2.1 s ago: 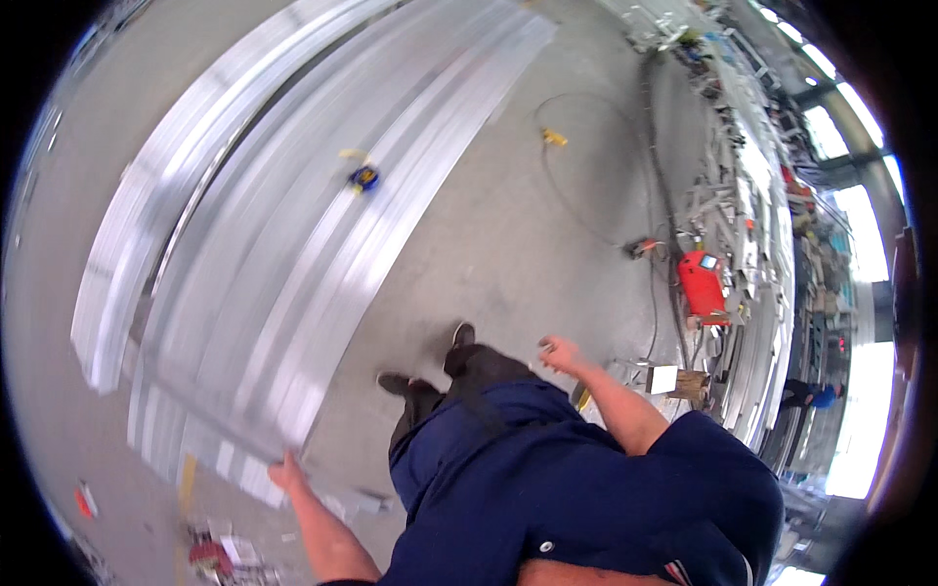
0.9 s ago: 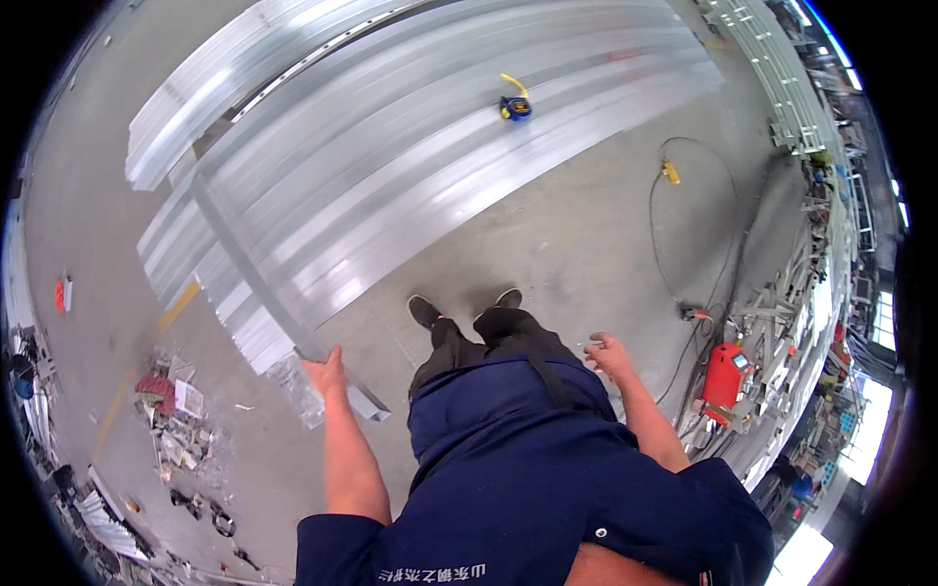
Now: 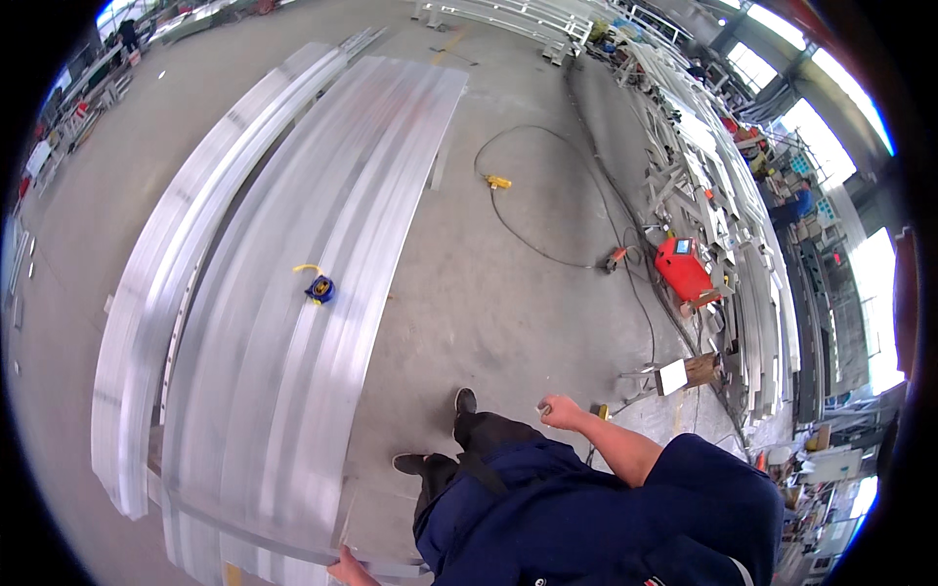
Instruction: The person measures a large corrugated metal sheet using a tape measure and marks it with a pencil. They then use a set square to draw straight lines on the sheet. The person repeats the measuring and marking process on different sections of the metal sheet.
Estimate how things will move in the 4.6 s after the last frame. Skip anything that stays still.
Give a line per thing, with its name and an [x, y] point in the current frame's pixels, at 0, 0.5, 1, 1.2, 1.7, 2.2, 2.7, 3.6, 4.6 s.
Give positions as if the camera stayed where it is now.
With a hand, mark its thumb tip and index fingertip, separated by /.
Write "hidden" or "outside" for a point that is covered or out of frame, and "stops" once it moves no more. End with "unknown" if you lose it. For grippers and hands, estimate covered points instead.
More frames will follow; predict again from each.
short aluminum square tube: [281, 548] [266, 535] [253, 526] [253, 525] hidden hidden hidden [326, 167] [456, 374]
thin dark marking pencil: [544, 409] [547, 409] [544, 412] [543, 411] [537, 408] [534, 402] [534, 382] hidden [507, 216]
left hand: [342, 547]/[335, 556] [341, 536]/[337, 541] [351, 538]/[330, 528] [339, 533]/[338, 541] [339, 517]/[345, 526] [344, 508]/[341, 517] [305, 514]/[306, 529] [385, 201]/[359, 201] [520, 375]/[503, 390]
right hand: [542, 416]/[538, 407] [547, 419]/[543, 408] [544, 422]/[542, 411] [539, 420]/[540, 416] [531, 418]/[534, 419] [527, 414]/[530, 412] [528, 390]/[530, 389] [603, 323]/[603, 331] [506, 220]/[503, 222]

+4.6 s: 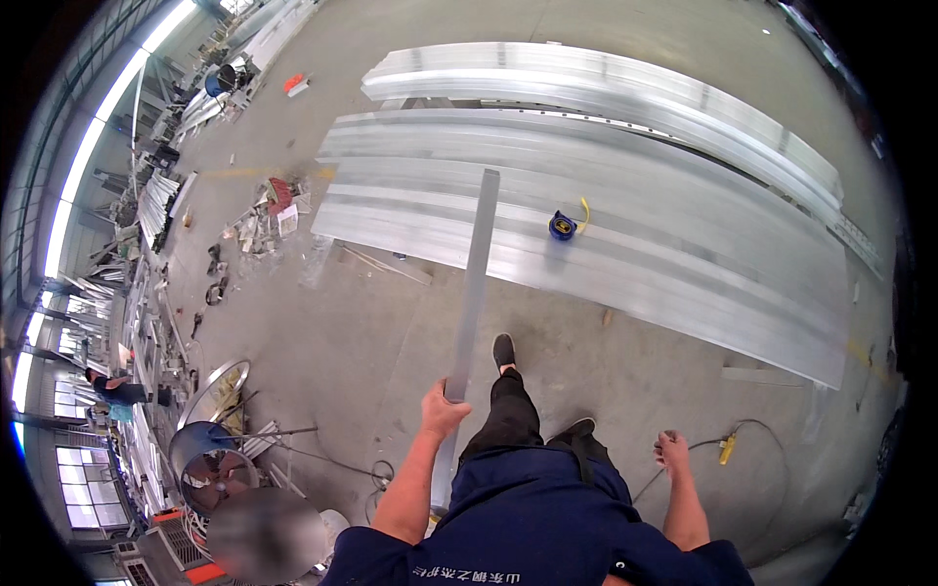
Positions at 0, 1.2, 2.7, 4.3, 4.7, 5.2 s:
short aluminum square tube: [467, 330] [445, 251] [460, 187] stops
blue and yellow tape measure: [563, 227] [583, 234] [359, 260] [380, 250] [395, 235] [407, 244]
thin dark marking pencil: [668, 437] hidden [388, 256] [367, 220] [364, 228] [361, 234]
left hand: [466, 402]/[457, 385] [401, 272]/[399, 251] [372, 267]/[374, 261] [391, 249]/[398, 250] [392, 252]/[399, 250] [403, 264]/[409, 265]
right hand: [663, 434]/[664, 433] [586, 260]/[598, 229] [376, 263]/[379, 268] [361, 218]/[362, 223] [357, 228]/[357, 232] [354, 235]/[357, 235]

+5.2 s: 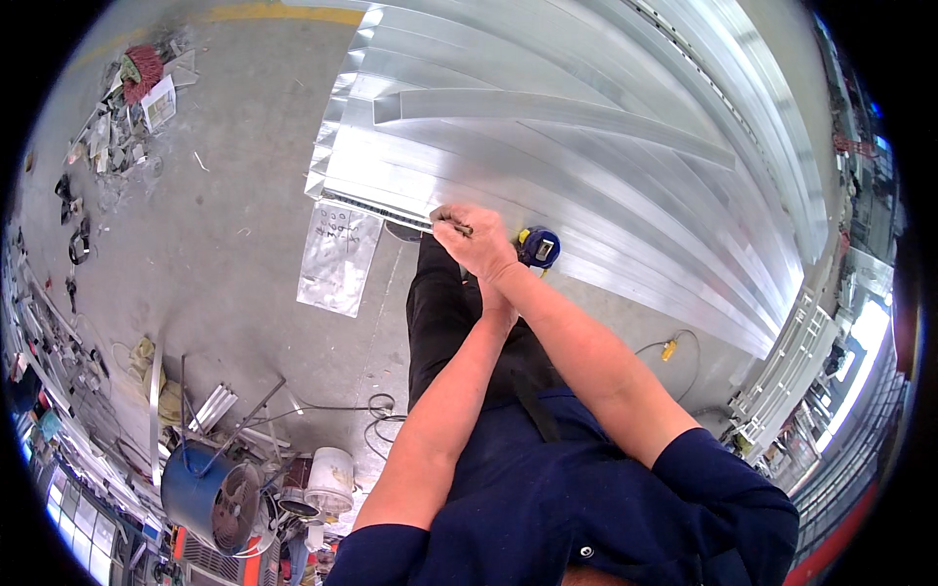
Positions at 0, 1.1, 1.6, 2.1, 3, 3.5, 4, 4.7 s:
blue and yellow tape measure: [539, 248] [541, 248] [542, 249] [542, 248] [539, 248] [539, 248] [538, 249] [487, 302]
thin dark marking pencil: [456, 224] [454, 227] [458, 224] [489, 225] [479, 227] [473, 227] [471, 229] [477, 239]
left hand: [497, 249]/[505, 251] [503, 253]/[516, 254] [507, 251]/[519, 252] [502, 251]/[509, 237] [495, 252]/[504, 240] [493, 253]/[501, 240] [493, 253]/[502, 240] [460, 299]/[470, 309]
right hand: [441, 228]/[437, 219] [438, 228]/[435, 216] [443, 225]/[438, 215] [468, 221]/[459, 217] [461, 228]/[454, 224] [458, 231]/[454, 222] [459, 232]/[453, 222] [481, 265]/[479, 257]

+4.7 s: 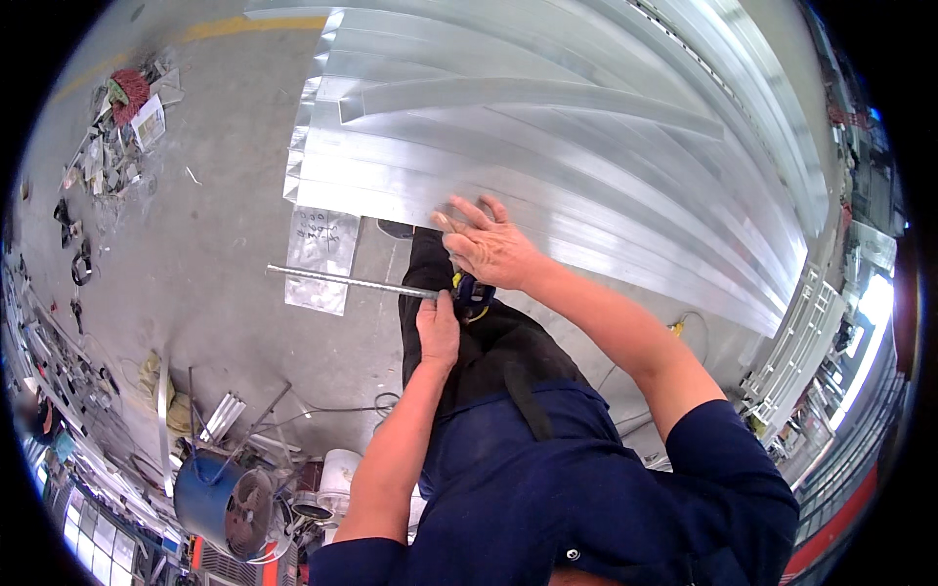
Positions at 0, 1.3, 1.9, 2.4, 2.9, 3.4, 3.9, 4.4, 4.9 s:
blue and yellow tape measure: [472, 292] [500, 273] [500, 236] [520, 235] [548, 249] [565, 254] [577, 256] stops
thin dark marking pencil: [453, 229] [489, 220] [621, 326] [562, 290] [528, 257] [536, 254] [547, 264] [537, 254] [532, 252]
left hand: [444, 290]/[455, 299] [468, 271]/[478, 278] [473, 236]/[483, 244] [493, 237]/[503, 240] [523, 253]/[535, 254] [547, 261]/[560, 262] [549, 269]/[563, 268] stops
right hand: [459, 254]/[456, 246] [488, 219]/[479, 203] [608, 322]/[613, 308] [542, 289]/[540, 269] [508, 248]/[500, 241] [518, 246]/[508, 243] [532, 262]/[524, 254] [523, 250]/[512, 244] [517, 246]/[509, 242]

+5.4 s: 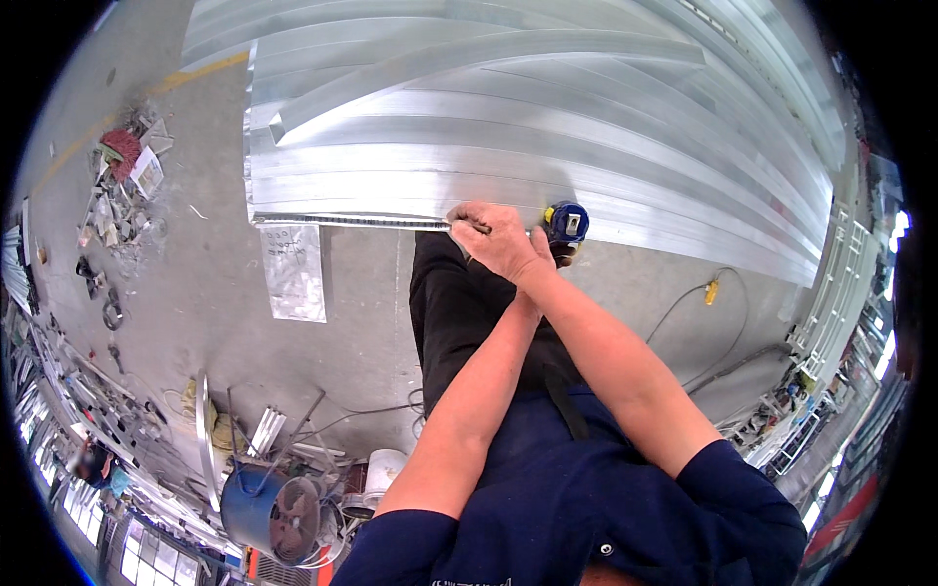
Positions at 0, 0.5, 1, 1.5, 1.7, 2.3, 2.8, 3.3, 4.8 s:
blue and yellow tape measure: [566, 224] [569, 222] [571, 225] [568, 224] [568, 223] [568, 224] [543, 266] [464, 316] [383, 367]
thin dark marking pencil: [473, 224] [469, 224] [474, 227] [499, 224] [493, 225] [490, 227] [617, 261] [574, 258] [478, 241]
left hand: [539, 226]/[545, 230] [538, 226]/[539, 231] [543, 230]/[550, 237] [538, 248]/[544, 239] [530, 247]/[543, 240] [534, 251]/[544, 243] [521, 265]/[523, 284] [437, 305]/[444, 308] [356, 354]/[365, 358]
right hand: [460, 227]/[454, 219] [457, 226]/[452, 218] [461, 225]/[456, 218] [483, 225]/[477, 217] [482, 226]/[475, 218] [480, 227]/[474, 219] [609, 260]/[605, 249] [568, 266]/[573, 247] [480, 260]/[474, 243]

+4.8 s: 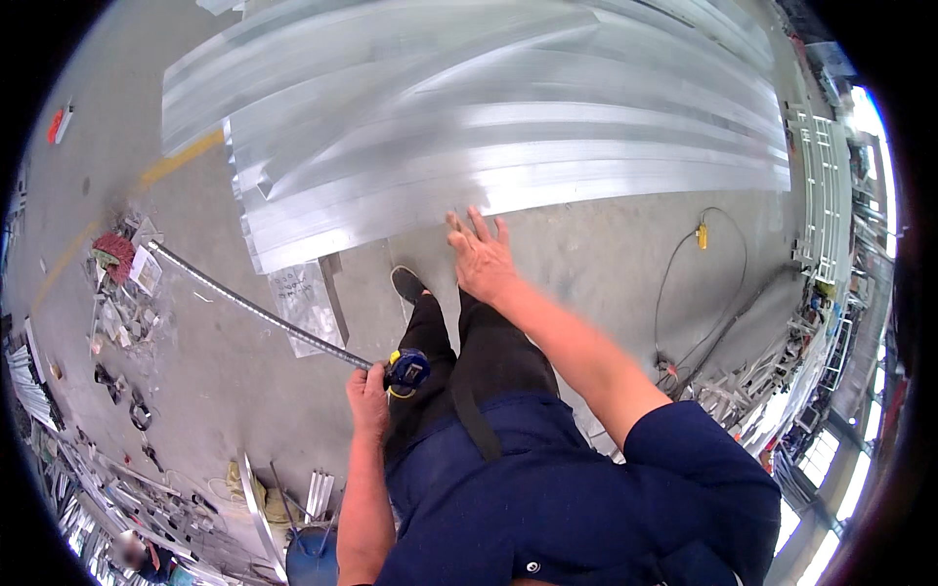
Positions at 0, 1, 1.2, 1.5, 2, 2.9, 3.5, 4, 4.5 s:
blue and yellow tape measure: [406, 371] [542, 253] [541, 232] [528, 215] [527, 214] [527, 213] [524, 212] [526, 212] [506, 213]
thin dark marking pencil: [459, 234] [591, 212] [610, 206] [620, 204] [609, 190] [612, 197] [627, 200] [622, 222] [632, 239]
left hand: [378, 364]/[388, 367] [512, 254]/[510, 250] [510, 236]/[507, 233] [500, 221]/[497, 218] [504, 221]/[505, 217] [501, 220]/[509, 223] [498, 219]/[508, 223] [498, 218]/[510, 222] [490, 221]/[496, 224]
right hand: [465, 251]/[455, 238] [574, 225]/[580, 194] [593, 218]/[600, 195] [604, 214]/[610, 187] [593, 199]/[599, 173] [595, 208]/[603, 183] [609, 213]/[614, 185] [605, 236]/[608, 206] [617, 252]/[625, 223]

